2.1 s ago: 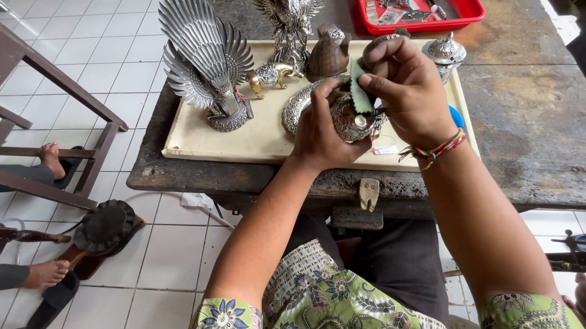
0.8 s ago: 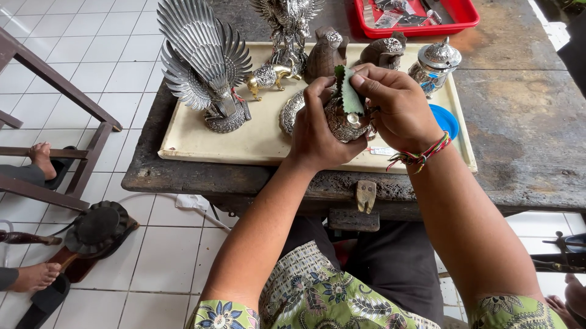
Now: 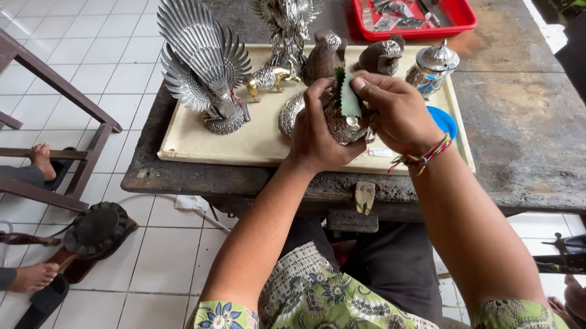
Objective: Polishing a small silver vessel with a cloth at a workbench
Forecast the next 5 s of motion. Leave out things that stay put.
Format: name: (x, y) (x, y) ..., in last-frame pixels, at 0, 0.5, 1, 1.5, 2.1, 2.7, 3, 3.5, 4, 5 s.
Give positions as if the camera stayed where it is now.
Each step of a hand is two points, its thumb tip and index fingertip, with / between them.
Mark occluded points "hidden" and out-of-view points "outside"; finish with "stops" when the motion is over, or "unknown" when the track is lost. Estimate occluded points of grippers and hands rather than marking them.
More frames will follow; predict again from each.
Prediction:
green polishing cloth: (348, 94) (349, 91) (350, 93) (350, 94) (350, 93) (350, 97) (350, 96) (348, 97) (348, 97) (448, 73)
right hand: (344, 78)/(340, 99) (355, 81)/(344, 88) (356, 81)/(344, 91) (345, 75)/(344, 98) (353, 77)/(353, 95) (350, 80)/(360, 98) (347, 82)/(342, 100) (347, 84)/(343, 105) (342, 84)/(342, 108) (446, 81)/(470, 43)

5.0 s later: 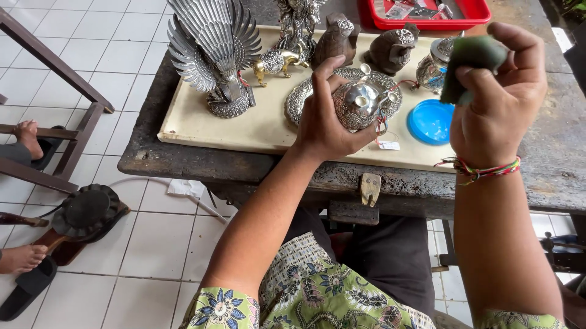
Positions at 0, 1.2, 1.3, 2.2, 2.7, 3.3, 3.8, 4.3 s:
green polishing cloth: (469, 64) (380, 86) (374, 81) (373, 92) (377, 91) (381, 98) (374, 98) (369, 94)
left hand: (381, 125)/(340, 61) (373, 116)/(335, 59) (372, 115)/(332, 60) (377, 116)/(339, 56) (374, 124)/(344, 63) (373, 127)/(340, 57) (376, 120)/(338, 56) (359, 118)/(330, 59)
right hand: (465, 73)/(496, 33) (364, 114)/(380, 104) (362, 112)/(374, 91) (363, 112)/(370, 82) (358, 111)/(368, 92) (357, 126)/(378, 110) (352, 126)/(362, 96) (341, 119)/(361, 95)

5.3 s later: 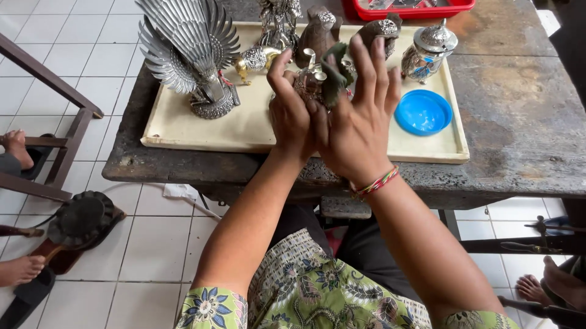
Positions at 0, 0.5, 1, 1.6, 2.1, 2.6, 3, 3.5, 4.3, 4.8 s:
small ornate silver footed vessel: (313, 86) (310, 86) (310, 86) (329, 94) (323, 91) (305, 82) (308, 84) (326, 85) (316, 94) (315, 94)
green polishing cloth: (334, 73) (326, 74) (328, 74) (335, 73) (333, 64) (321, 82) (318, 78) (308, 105) (401, 97) (365, 94)
left hand: (313, 92)/(286, 53) (318, 85)/(280, 52) (334, 86)/(283, 51) (345, 100)/(299, 58) (340, 90)/(294, 51) (325, 85)/(278, 48) (312, 76)/(281, 47) (315, 85)/(288, 51) (340, 107)/(289, 54) (342, 106)/(294, 54)
right hand: (318, 103)/(326, 67) (283, 108)/(311, 49) (286, 115)/(318, 68) (298, 120)/(347, 98) (291, 117)/(340, 79) (293, 125)/(315, 69) (296, 122)/(315, 65) (305, 131)/(301, 81) (418, 92)/(405, 76) (366, 97)/(352, 86)

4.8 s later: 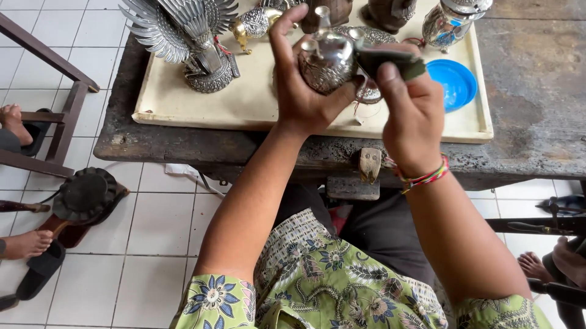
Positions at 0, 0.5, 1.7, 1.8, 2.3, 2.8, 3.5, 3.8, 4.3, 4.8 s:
small ornate silver footed vessel: (327, 62) (332, 60) (330, 58) (323, 57) (329, 57) (323, 55) (331, 59) (308, 43) (339, 58) (331, 57)
green polishing cloth: (385, 62) (367, 78) (366, 81) (359, 77) (360, 72) (354, 77) (370, 88) (367, 86) (368, 92) (371, 78)
left hand: (357, 77)/(303, 13) (352, 67)/(311, 14) (349, 67)/(314, 16) (341, 61)/(303, 16) (348, 65)/(313, 17) (342, 61)/(300, 20) (345, 70)/(308, 19) (323, 50)/(287, 16) (359, 68)/(319, 19) (351, 62)/(300, 12)
right hand: (386, 65)/(369, 53) (364, 109)/(365, 60) (364, 100)/(364, 55) (360, 99)/(359, 56) (345, 102)/(363, 51) (337, 105)/(358, 52) (358, 118)/(379, 67) (351, 125)/(374, 70) (345, 114)/(371, 54) (355, 118)/(376, 61)

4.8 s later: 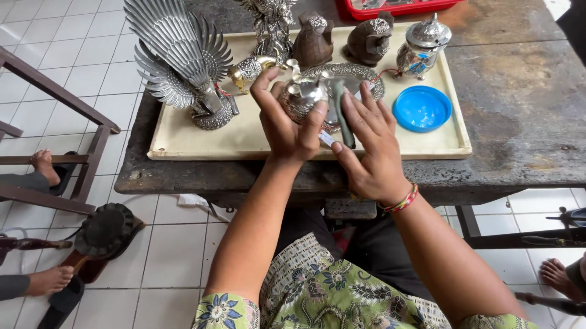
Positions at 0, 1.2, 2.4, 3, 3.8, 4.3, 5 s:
small ornate silver footed vessel: (304, 98) (313, 96) (321, 100) (308, 89) (309, 91) (321, 95) (316, 88)
green polishing cloth: (342, 111) (354, 121) (348, 107) (351, 114) (351, 118) (345, 109) (348, 104)
left hand: (320, 101)/(275, 66) (334, 106)/(293, 68) (343, 106)/(310, 66) (316, 87)/(282, 67) (323, 93)/(289, 68) (334, 100)/(306, 74) (327, 90)/(310, 51)
right hand: (333, 146)/(344, 98) (341, 154)/(354, 110) (337, 151)/(349, 98) (342, 152)/(352, 98) (347, 151)/(352, 102) (338, 149)/(348, 98) (364, 94)/(348, 84)

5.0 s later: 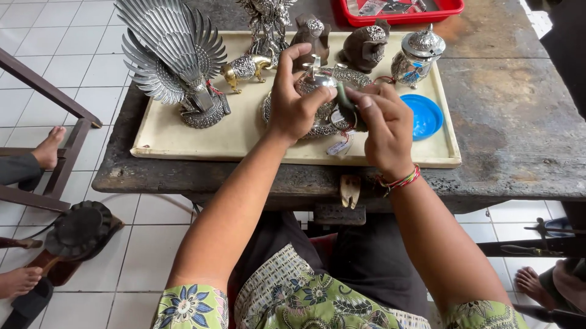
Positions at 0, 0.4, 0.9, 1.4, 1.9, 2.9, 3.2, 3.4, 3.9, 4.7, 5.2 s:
small ornate silver footed vessel: (317, 90) (316, 96) (312, 94) (301, 91) (320, 99) (300, 94) (299, 91) (310, 98) (301, 93) (305, 96) (309, 100)
green polishing cloth: (348, 107) (343, 119) (338, 112) (337, 106) (342, 106) (333, 108) (332, 109) (333, 108) (333, 109) (422, 120) (414, 128)
left hand: (328, 92)/(312, 51) (333, 104)/(307, 66) (326, 99)/(296, 64) (309, 96)/(280, 63) (331, 107)/(302, 71) (309, 97)/(281, 66) (309, 98)/(278, 64) (322, 103)/(290, 70) (310, 99)/(279, 68) (317, 104)/(287, 66) (320, 105)/(291, 70)
right hand: (365, 98)/(349, 87) (342, 107)/(345, 111) (344, 109)/(344, 107) (344, 108)/(347, 109) (344, 107)/(345, 104) (341, 109)/(342, 105) (341, 110)/(342, 106) (337, 109)/(339, 106) (341, 110)/(342, 105) (411, 131)/(422, 119) (408, 139)/(413, 135)

